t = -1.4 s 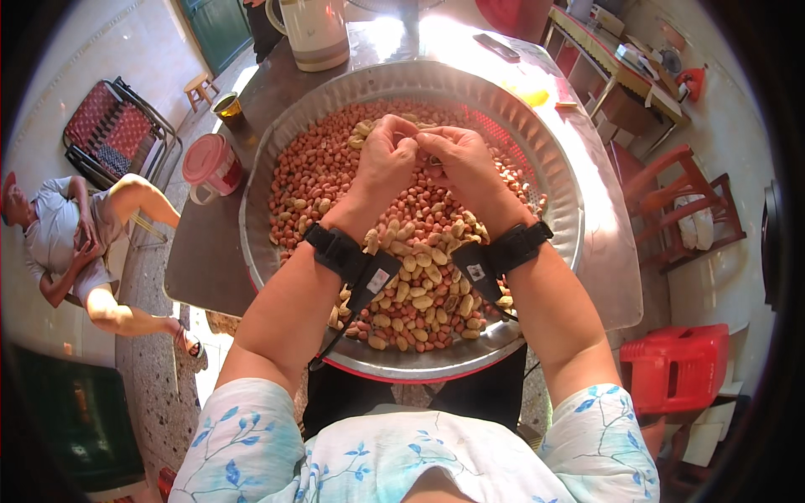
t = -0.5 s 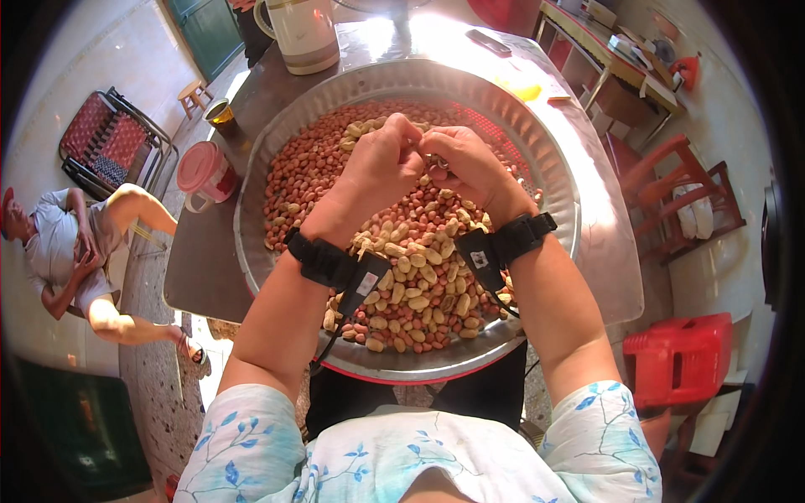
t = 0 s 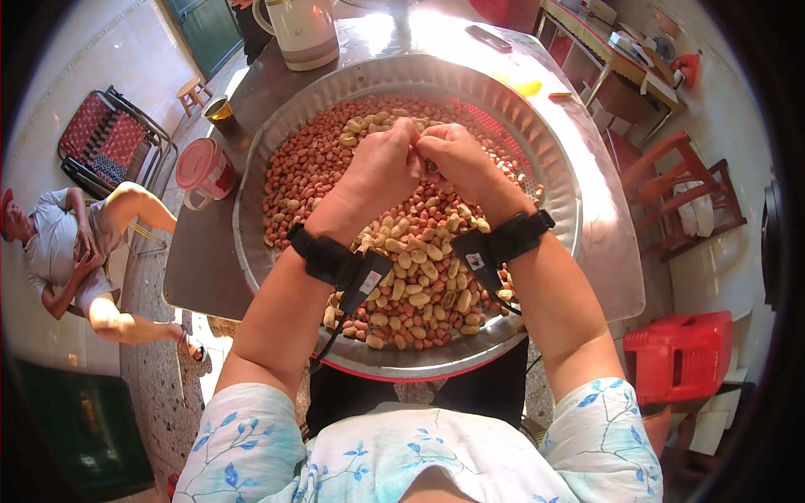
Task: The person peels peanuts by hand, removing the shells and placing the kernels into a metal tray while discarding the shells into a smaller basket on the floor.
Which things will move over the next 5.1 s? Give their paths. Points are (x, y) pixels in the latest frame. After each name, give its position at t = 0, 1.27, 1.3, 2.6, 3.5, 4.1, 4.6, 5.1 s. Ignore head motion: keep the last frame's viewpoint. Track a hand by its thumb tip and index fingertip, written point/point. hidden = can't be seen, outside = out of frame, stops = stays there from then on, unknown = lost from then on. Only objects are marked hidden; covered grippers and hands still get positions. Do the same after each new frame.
handful of peanut shells: (430, 165) (434, 148) (436, 147) (428, 160) hidden hidden hidden (435, 157)
left hand: (416, 148)/(415, 139) (343, 136)/(335, 135) (323, 143)/(312, 142) (350, 133)/(346, 125) (407, 126)/(401, 124) (419, 123)/(429, 125) (389, 125)/(399, 116) (374, 108)/(376, 105)
right hand: (415, 142)/(413, 155) (434, 120)/(427, 133) (436, 117)/(428, 130) (421, 121)/(414, 137) (417, 124)/(407, 134) (430, 124)/(425, 128) (402, 125)/(396, 135) (431, 123)/(428, 131)

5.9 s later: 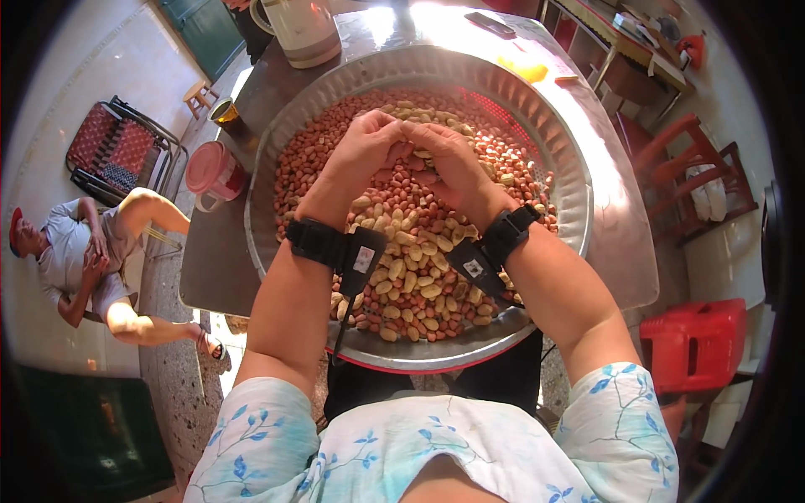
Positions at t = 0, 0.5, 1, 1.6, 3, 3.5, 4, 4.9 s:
handful of peanut shells: (423, 157) (430, 147) (447, 132) (447, 138) (227, 327) hidden hidden hidden
left hand: (402, 116)/(403, 127) (418, 112)/(426, 128) (404, 113)/(401, 119) (438, 111)/(440, 106) (209, 324)/(210, 312) (256, 338)/(263, 338) (276, 337)/(280, 337) (304, 309)/(303, 285)
right hand: (411, 123)/(409, 135) (425, 115)/(424, 123) (447, 100)/(444, 108) (445, 102)/(433, 110) (189, 333)/(183, 331) (257, 262)/(254, 256) (415, 253)/(406, 232) (414, 268)/(377, 257)

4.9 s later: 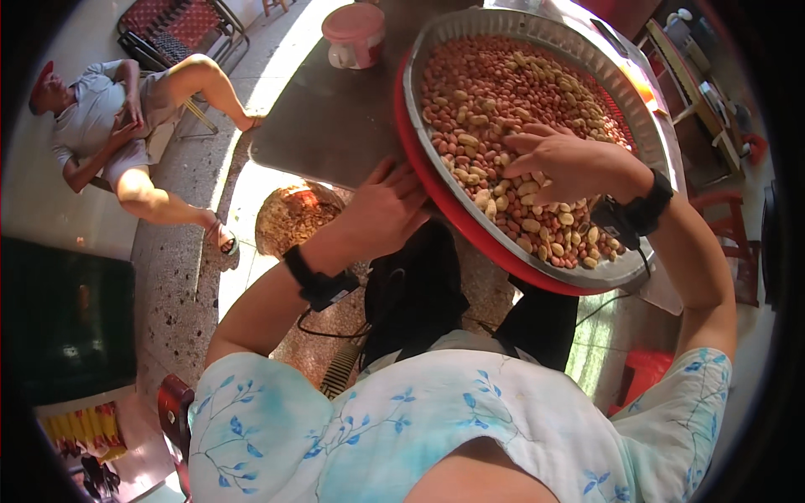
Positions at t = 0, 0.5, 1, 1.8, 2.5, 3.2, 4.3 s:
left hand: (418, 201)/(427, 175) (411, 162)/(418, 129) (304, 126)/(284, 110) (237, 172)/(239, 182) (349, 88)/(329, 68) (224, 151)/(230, 143) (241, 159)/(265, 153)
right hand: (548, 196)/(514, 174) (548, 192)/(521, 163) (545, 187)/(520, 159) (583, 176)/(569, 153) (583, 195)/(567, 170) (570, 170)/(549, 151) (578, 138)/(559, 104)

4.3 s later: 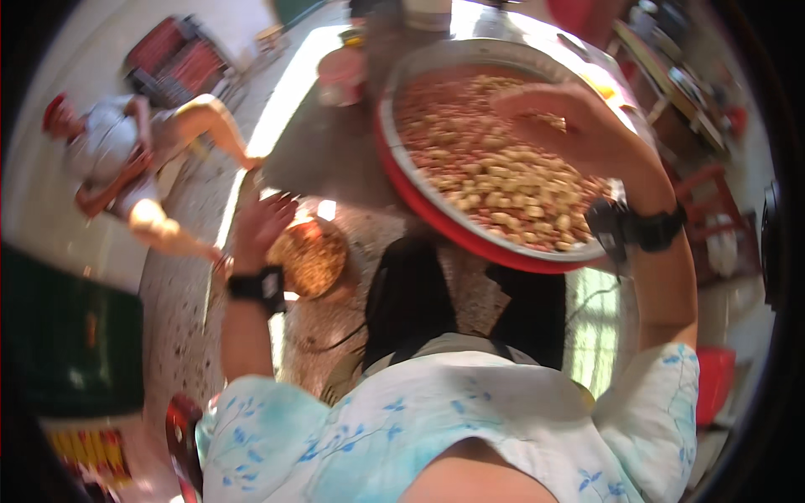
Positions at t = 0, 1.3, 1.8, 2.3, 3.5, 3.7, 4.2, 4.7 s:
peanut pod: hidden hidden (531, 131) (510, 82) (521, 87) (529, 90) (527, 91) (530, 81)
left hand: (256, 181)/(277, 176) (517, 77)/(504, 78) (530, 133)/(531, 129) (520, 87)/(521, 85) (519, 79)/(517, 84) (526, 85)/(526, 87) (522, 81)/(533, 80) (521, 75)/(534, 70)
right hand: (521, 126)/(504, 105) (595, 89)/(591, 89) (585, 89)/(581, 86) (557, 90)/(545, 92) (534, 88)/(524, 93) (535, 86)/(527, 92) (535, 86)/(528, 93) (558, 80)/(543, 80)

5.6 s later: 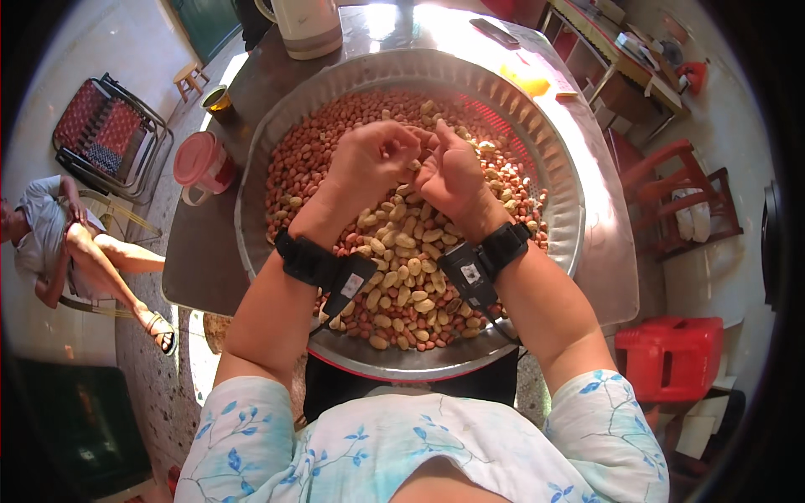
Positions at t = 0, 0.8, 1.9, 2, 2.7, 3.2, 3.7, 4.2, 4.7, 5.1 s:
handful of peanut shells: hidden hidden hidden hidden (423, 143) (424, 160) (438, 157) hidden hidden hidden
peanut pod: hidden hidden hidden hidden hidden hidden (394, 178) (400, 142) (405, 139) (396, 137)
left hand: (411, 146)/(413, 138) (420, 157)/(426, 147) (415, 146)/(416, 129) (413, 145)/(414, 128) (398, 129)/(409, 107) (412, 145)/(420, 134) (385, 172)/(382, 164) (404, 147)/(393, 139) (403, 134)/(415, 130) (391, 128)/(406, 121)
right hand: (437, 118)/(409, 128) (444, 117)/(419, 124) (414, 129)/(414, 141) (414, 127)/(413, 140) (434, 115)/(416, 127) (425, 128)/(418, 140) (431, 122)/(429, 129) (410, 127)/(408, 139) (413, 127)/(410, 142) (420, 122)/(412, 132)

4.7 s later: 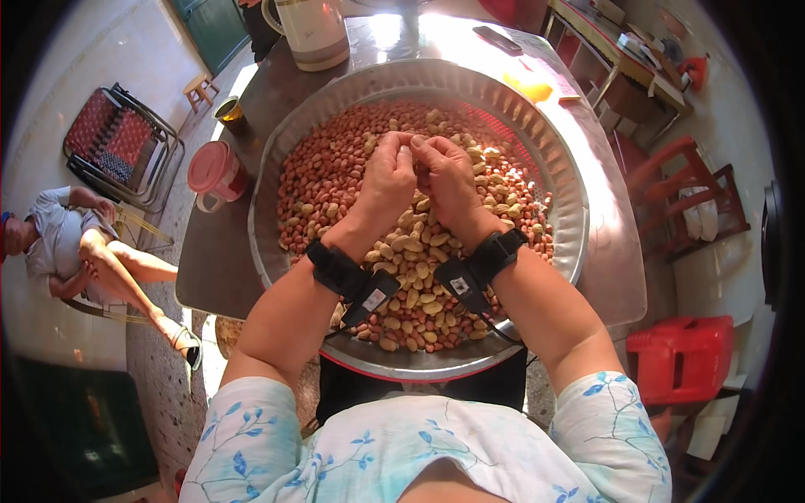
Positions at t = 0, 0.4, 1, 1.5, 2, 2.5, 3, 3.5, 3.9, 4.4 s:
left hand: (409, 142)/(421, 138) (398, 137)/(412, 130) (400, 129)/(407, 135) (408, 129)/(413, 140) (408, 121)/(423, 151) (401, 124)/(417, 148) (388, 131)/(408, 155) (383, 118)/(385, 150) (379, 123)/(376, 158) (345, 113)/(366, 120)
right hand: (419, 135)/(416, 150) (425, 130)/(418, 140) (415, 145)/(417, 146) (419, 132)/(418, 142) (434, 127)/(428, 137) (416, 133)/(412, 136) (412, 136)/(407, 142) (441, 132)/(430, 139) (438, 128)/(425, 139) (424, 136)/(414, 145)

